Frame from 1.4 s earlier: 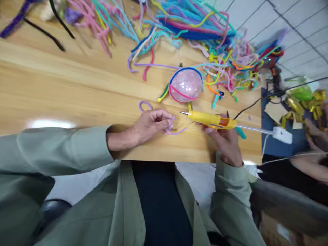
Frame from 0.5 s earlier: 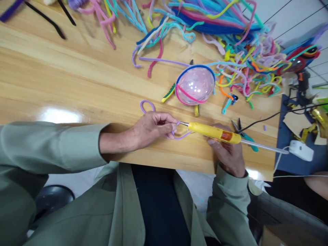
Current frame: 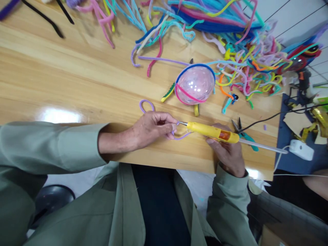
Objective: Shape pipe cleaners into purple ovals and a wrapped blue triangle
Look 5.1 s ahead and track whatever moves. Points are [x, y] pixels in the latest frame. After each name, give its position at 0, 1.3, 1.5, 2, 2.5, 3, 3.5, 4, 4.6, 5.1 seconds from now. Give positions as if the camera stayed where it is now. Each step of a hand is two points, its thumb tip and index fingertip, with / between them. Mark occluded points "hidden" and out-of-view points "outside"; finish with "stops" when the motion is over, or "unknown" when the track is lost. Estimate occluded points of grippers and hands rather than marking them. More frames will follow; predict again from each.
yellow hot glue gun: [216, 133] [216, 134] [216, 134] [216, 134] [217, 134] [217, 134] [216, 134] [235, 133] [323, 138] [296, 131]
purple pipe cleaner: [178, 137] [178, 137] [178, 137] [178, 137] [178, 137] [178, 137] [178, 137] [177, 138] [178, 143] [179, 144]
left hand: [183, 129]/[177, 130] [183, 129]/[177, 130] [183, 129]/[176, 130] [182, 129]/[177, 130] [181, 129]/[177, 129] [180, 129]/[176, 132] [182, 129]/[176, 131] [181, 130]/[175, 132] [183, 136]/[176, 133] [185, 139]/[176, 135]
right hand: [205, 140]/[206, 131] [204, 140]/[205, 133] [205, 140]/[205, 132] [204, 140]/[205, 132] [205, 140]/[206, 132] [205, 140]/[207, 132] [204, 140]/[205, 133] [222, 141]/[217, 131] [305, 137]/[297, 136] unknown

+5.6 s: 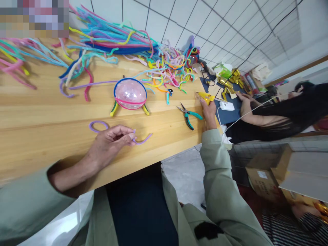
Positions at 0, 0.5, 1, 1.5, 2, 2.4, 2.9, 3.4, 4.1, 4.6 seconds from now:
purple pipe cleaner: [140, 142] [143, 139] [140, 140] [135, 136] stops
left hand: [140, 135]/[135, 134] [136, 133]/[133, 132] [133, 133]/[135, 132] [134, 132]/[133, 134] [137, 133]/[135, 132] [136, 133]/[135, 134] [137, 134]/[135, 134] [135, 134]/[136, 133] [138, 135]/[137, 134] [138, 135]/[137, 135]
right hand: [203, 100]/[205, 100] [160, 139]/[160, 136] [144, 129]/[146, 127] [138, 129]/[136, 131] [139, 129]/[138, 131] [138, 130]/[137, 132] stops

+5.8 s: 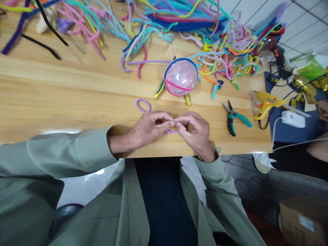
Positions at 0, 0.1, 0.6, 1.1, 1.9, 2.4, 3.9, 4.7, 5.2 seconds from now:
purple pipe cleaner: [174, 128] [174, 129] [175, 129] [175, 128] [179, 121] [179, 120] [184, 123] [182, 124] [182, 124]
left hand: [180, 125]/[174, 127] [180, 126]/[174, 127] [179, 124]/[173, 127] [180, 126]/[174, 126] [180, 121]/[171, 120] [179, 119]/[171, 120] [181, 125]/[175, 123] stops
right hand: [178, 122]/[174, 124] [178, 122]/[174, 124] [179, 122]/[174, 124] [177, 122]/[177, 121] [185, 114]/[181, 123] [187, 115]/[180, 125] [186, 114]/[185, 127] [183, 118]/[184, 131] [183, 118]/[184, 130]

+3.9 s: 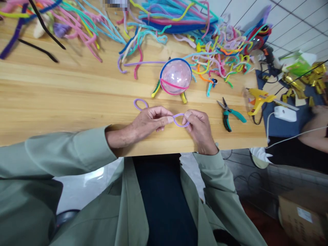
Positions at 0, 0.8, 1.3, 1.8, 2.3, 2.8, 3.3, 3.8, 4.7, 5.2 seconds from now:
purple pipe cleaner: [181, 120] [179, 121] [178, 121] [178, 121] [178, 122] [177, 124] [176, 123] [176, 122] [179, 113] [180, 114]
right hand: [182, 112]/[181, 124] [180, 115]/[181, 128] [180, 115]/[181, 127] [180, 114]/[181, 127] [179, 114]/[177, 123] [175, 116]/[178, 123] [174, 117]/[175, 122] [172, 118]/[172, 119] [174, 122]/[172, 119] [173, 123]/[174, 121]

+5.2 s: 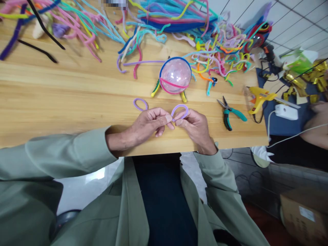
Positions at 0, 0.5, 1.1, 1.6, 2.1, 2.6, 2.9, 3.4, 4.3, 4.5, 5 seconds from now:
purple pipe cleaner: [180, 113] [178, 115] [182, 123] [181, 120] [180, 117] [178, 113] [177, 111] [175, 117] [173, 112] stops
left hand: [176, 117]/[169, 123] [178, 120]/[169, 124] [178, 124]/[171, 127] [177, 122]/[169, 124] [177, 119]/[167, 122] [176, 115]/[166, 119] [176, 116]/[167, 119] [176, 114]/[167, 119] [171, 108]/[165, 116] [173, 109]/[164, 116] [176, 110]/[164, 117]
right hand: [173, 122]/[174, 121] [185, 113]/[180, 107] [173, 122]/[177, 119] [176, 118]/[179, 114] [178, 117]/[181, 110] [186, 110]/[183, 108] [183, 110]/[181, 114] [183, 112]/[177, 117] [178, 112]/[181, 121] [178, 112]/[181, 122] [181, 112]/[182, 122]

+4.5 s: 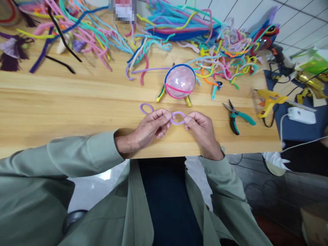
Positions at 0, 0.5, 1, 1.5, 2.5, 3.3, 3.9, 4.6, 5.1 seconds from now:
purple pipe cleaner: [178, 118] [179, 118] [181, 117] [179, 120] [175, 125] [175, 123] [175, 122] [175, 122] [177, 120]
left hand: [177, 114]/[168, 121] [180, 115]/[169, 121] [180, 112]/[170, 121] [177, 116]/[180, 111] [176, 121]/[173, 123] [175, 129]/[174, 128] [177, 130]/[177, 123] [177, 128]/[177, 118] [177, 127]/[178, 116]
right hand: [182, 117]/[185, 126] [185, 116]/[186, 126] [186, 115]/[187, 125] [183, 119]/[187, 127] [181, 124]/[182, 128] [182, 122]/[185, 127] stops

